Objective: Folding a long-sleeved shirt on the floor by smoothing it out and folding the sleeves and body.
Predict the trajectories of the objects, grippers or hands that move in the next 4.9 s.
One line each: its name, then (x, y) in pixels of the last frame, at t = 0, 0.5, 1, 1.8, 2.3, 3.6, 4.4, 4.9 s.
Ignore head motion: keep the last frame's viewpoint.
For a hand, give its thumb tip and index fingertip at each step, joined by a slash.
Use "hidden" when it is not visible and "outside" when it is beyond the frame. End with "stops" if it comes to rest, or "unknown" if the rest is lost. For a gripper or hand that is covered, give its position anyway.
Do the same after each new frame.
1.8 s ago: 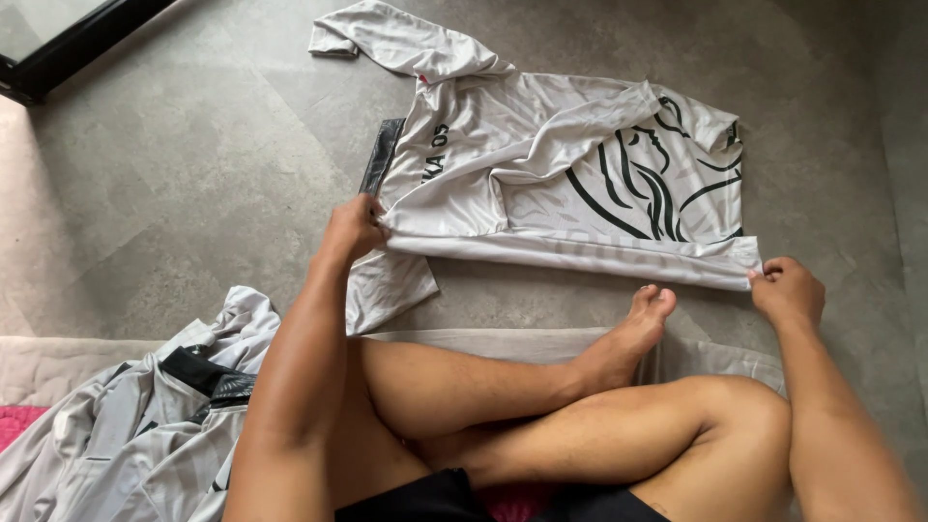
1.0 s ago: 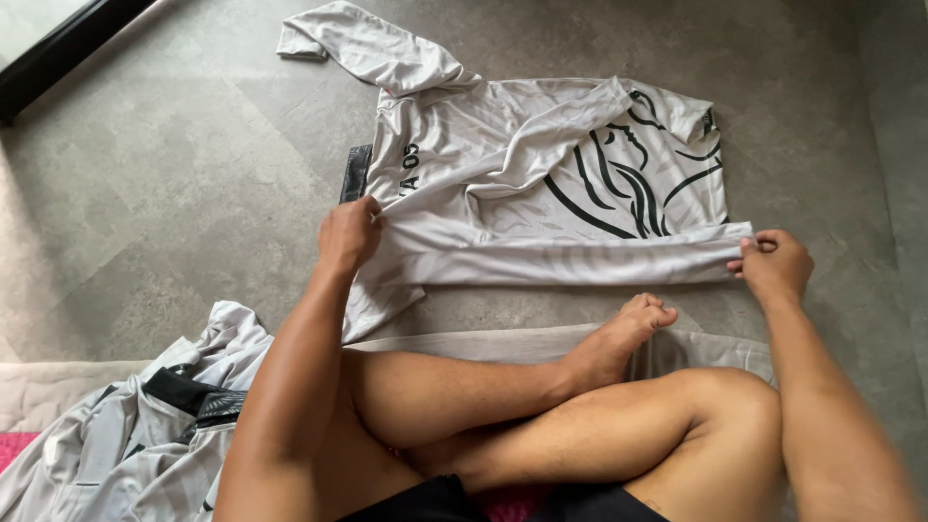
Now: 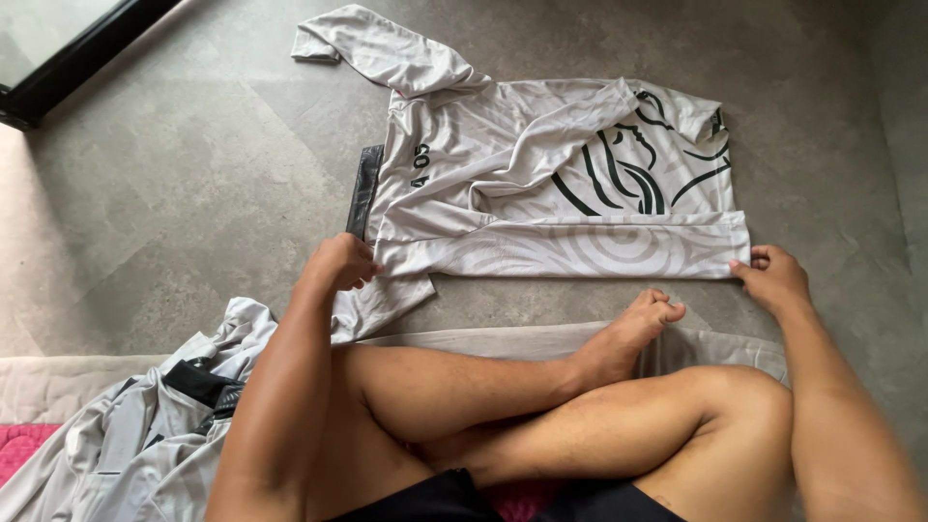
left hand: (382, 270)/(372, 276) (372, 272)/(368, 276) (368, 272)/(362, 274) (388, 249)/(373, 232) (384, 213)/(386, 212) (443, 270)/(430, 267) (419, 269)/(409, 275) (420, 272)/(407, 270)
right hand: (731, 262)/(747, 255) (739, 263)/(749, 254) (738, 263)/(744, 254) (728, 249)/(725, 223) (728, 243)/(731, 222) (698, 262)/(695, 251) (698, 264)/(705, 254) (704, 256)/(717, 253)

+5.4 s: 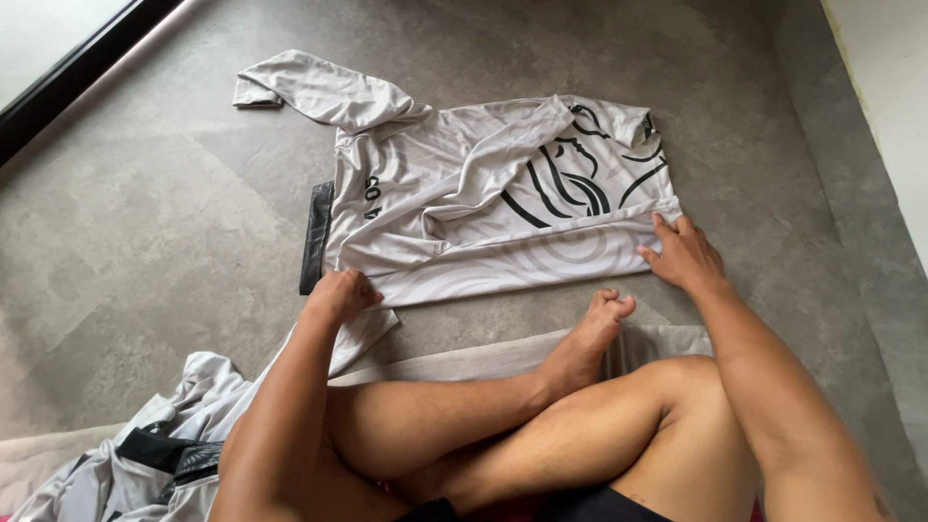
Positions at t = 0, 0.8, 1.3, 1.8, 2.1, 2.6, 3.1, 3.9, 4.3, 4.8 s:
right hand: (640, 251)/(650, 218) (658, 231)/(663, 216) (663, 237)/(671, 222) (668, 233)/(670, 224) (672, 228)/(676, 218) (689, 224)/(695, 215) (669, 228)/(688, 210) (633, 246)/(640, 212) (632, 245)/(656, 211) (644, 251)/(673, 219)

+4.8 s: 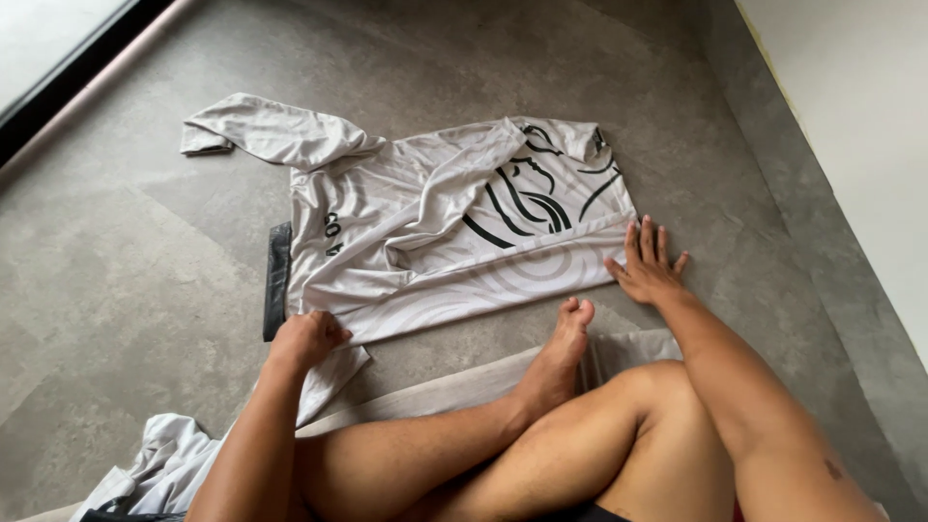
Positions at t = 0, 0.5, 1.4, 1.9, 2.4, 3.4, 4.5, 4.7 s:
left hand: (347, 334)/(332, 336) (338, 331)/(330, 335) (306, 343)/(299, 350) (303, 314)/(294, 343) (364, 336)/(351, 317) (377, 332)/(358, 320) (375, 332)/(352, 328) (374, 333)/(351, 328)
right hand: (608, 260)/(632, 226) (638, 260)/(655, 224) (647, 258)/(661, 247) (646, 253)/(659, 242) (580, 245)/(573, 222) (470, 213)/(465, 217) (657, 253)/(658, 246) (652, 273)/(645, 263)

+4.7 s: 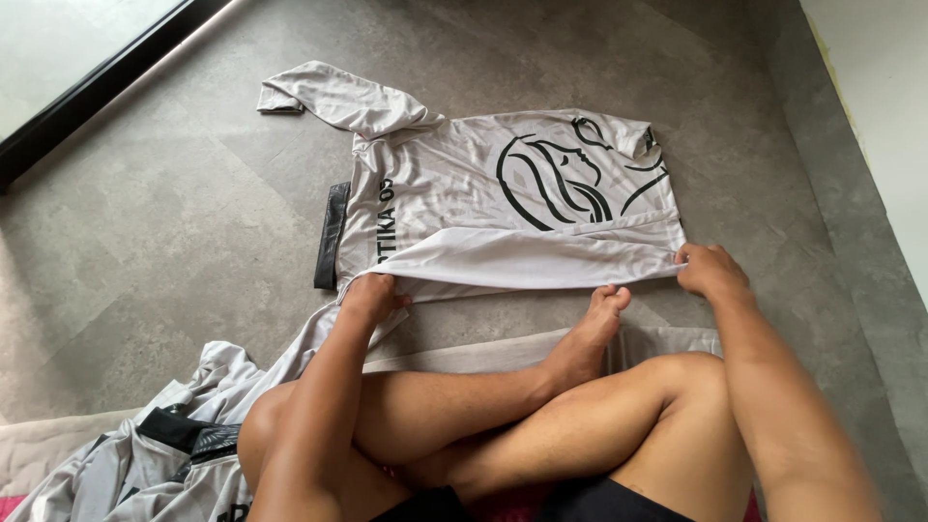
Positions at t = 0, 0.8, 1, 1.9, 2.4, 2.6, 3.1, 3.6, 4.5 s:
right hand: (685, 274)/(678, 264) (690, 265)/(703, 246) (674, 265)/(709, 244) (674, 270)/(683, 252) (671, 253)/(669, 239) (678, 241)/(687, 233) (666, 252)/(689, 257) (677, 243)/(686, 244) (664, 274)/(657, 255)

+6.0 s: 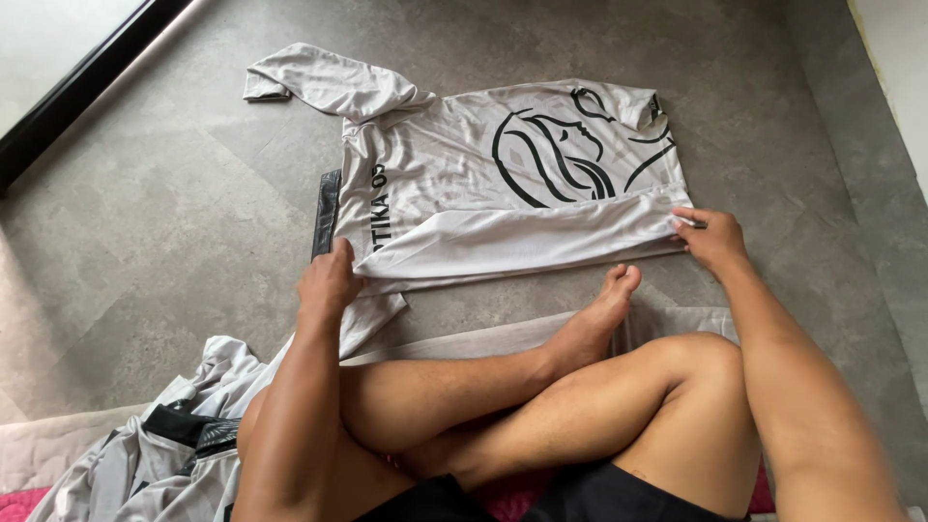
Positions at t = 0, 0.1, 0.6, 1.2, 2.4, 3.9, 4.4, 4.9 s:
left hand: (366, 280)/(347, 261) (365, 277)/(349, 264) (358, 287)/(347, 280) (346, 292)/(327, 284) (356, 284)/(343, 287) (337, 274)/(327, 276) (329, 267)/(317, 271) (336, 281)/(329, 285)
right hand: (678, 226)/(674, 210) (674, 226)/(675, 209) (678, 227)/(680, 212) (686, 226)/(688, 214) (693, 232)/(705, 234) (701, 228)/(708, 231) (706, 200)/(712, 199) (708, 221)/(712, 223)

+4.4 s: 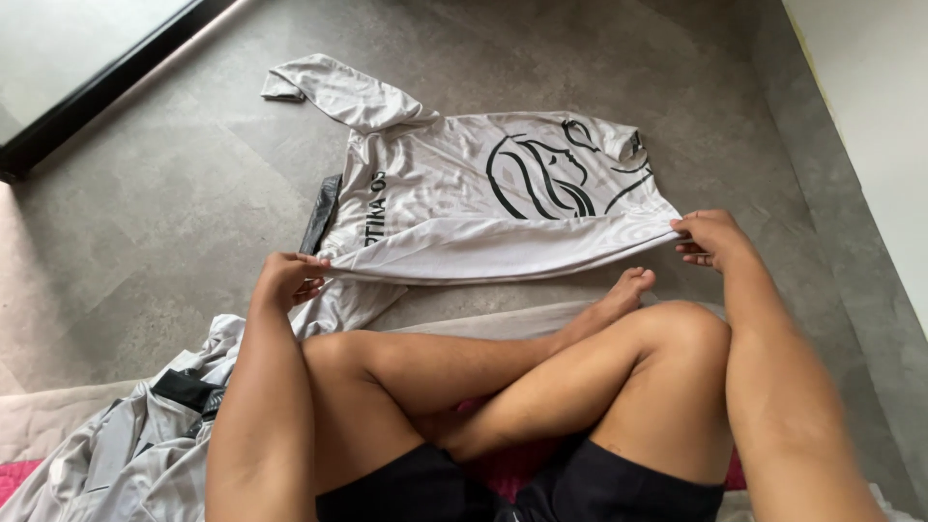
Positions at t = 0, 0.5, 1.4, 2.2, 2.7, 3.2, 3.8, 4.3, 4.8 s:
light grey long-sleeved shirt with black print: (496, 197) (496, 197) (496, 206) (496, 205) (495, 203) (494, 201) (491, 203) (495, 229) (499, 236)
left hand: (330, 261)/(319, 264) (336, 274)/(328, 277) (327, 231)/(293, 236) (374, 122)/(369, 125) (350, 92)/(348, 77) (344, 75)/(343, 53) (334, 121)/(325, 94) (371, 199)/(376, 194) (359, 221)/(350, 190)
right hand: (672, 226)/(677, 225) (675, 244)/(679, 246) (673, 225)/(687, 214) (608, 133)/(610, 128) (618, 105)/(621, 96) (618, 104)/(618, 102) (654, 145)/(646, 139) (662, 180)/(654, 174) (666, 204)/(658, 198)

